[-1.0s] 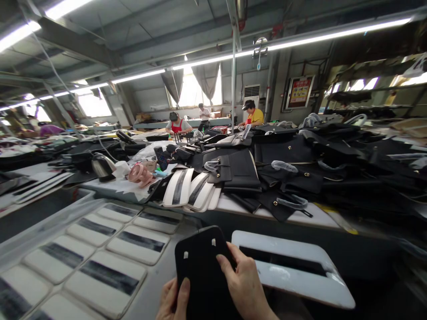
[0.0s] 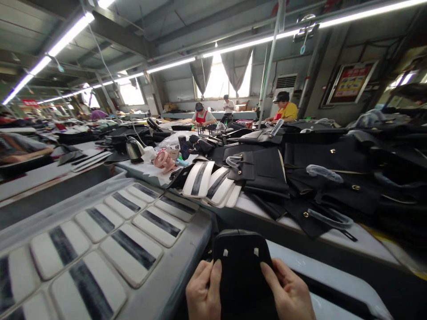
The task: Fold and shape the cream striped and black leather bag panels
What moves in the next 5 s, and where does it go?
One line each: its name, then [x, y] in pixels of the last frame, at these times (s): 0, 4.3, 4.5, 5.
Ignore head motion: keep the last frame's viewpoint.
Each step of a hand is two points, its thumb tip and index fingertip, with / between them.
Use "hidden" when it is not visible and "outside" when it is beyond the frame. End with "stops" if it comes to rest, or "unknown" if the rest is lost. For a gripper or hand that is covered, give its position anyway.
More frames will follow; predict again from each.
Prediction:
black leather bag with studded base panel: [242, 280] [220, 279] [217, 294] [210, 291]
left hand: [219, 263]/[223, 278] [193, 237]/[205, 255] [212, 238]/[214, 239] [218, 249]/[226, 240]
right hand: [260, 264]/[256, 264] [247, 276]/[247, 290] [241, 275]/[244, 291] [226, 262]/[217, 251]

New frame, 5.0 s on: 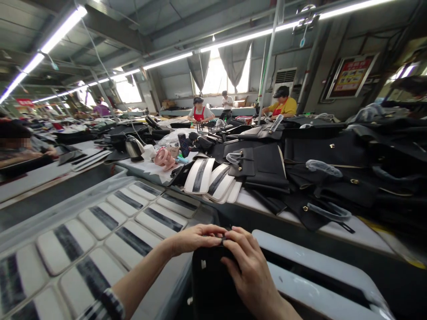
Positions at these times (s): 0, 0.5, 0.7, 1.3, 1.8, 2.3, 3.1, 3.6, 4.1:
black leather bag with studded base panel: [215, 281] [217, 284] [218, 288] [231, 299] [230, 290] [228, 279] [223, 277] [234, 276] [237, 274]
left hand: [221, 242]/[229, 234] [230, 253]/[238, 232] [232, 256]/[241, 237] [236, 267]/[249, 247] [229, 244]/[238, 240] [218, 249]/[228, 241] [212, 245]/[209, 233] [214, 264]/[210, 251] [223, 266]/[211, 245]
right hand: [229, 254]/[221, 244] [236, 264]/[228, 277] [235, 263]/[228, 268] outside [254, 287]/[253, 271] [250, 272]/[256, 283] [241, 265]/[249, 271] [248, 253]/[250, 236] [244, 247]/[241, 234]

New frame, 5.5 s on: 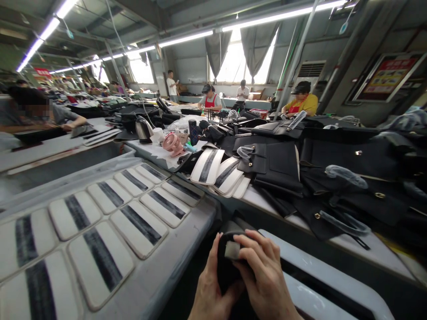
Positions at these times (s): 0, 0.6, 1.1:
left hand: [237, 279]/[218, 236] [231, 271]/[218, 236] [229, 262]/[227, 241]
right hand: [243, 260]/[236, 259] [241, 258]/[237, 266] [237, 243]/[233, 246]

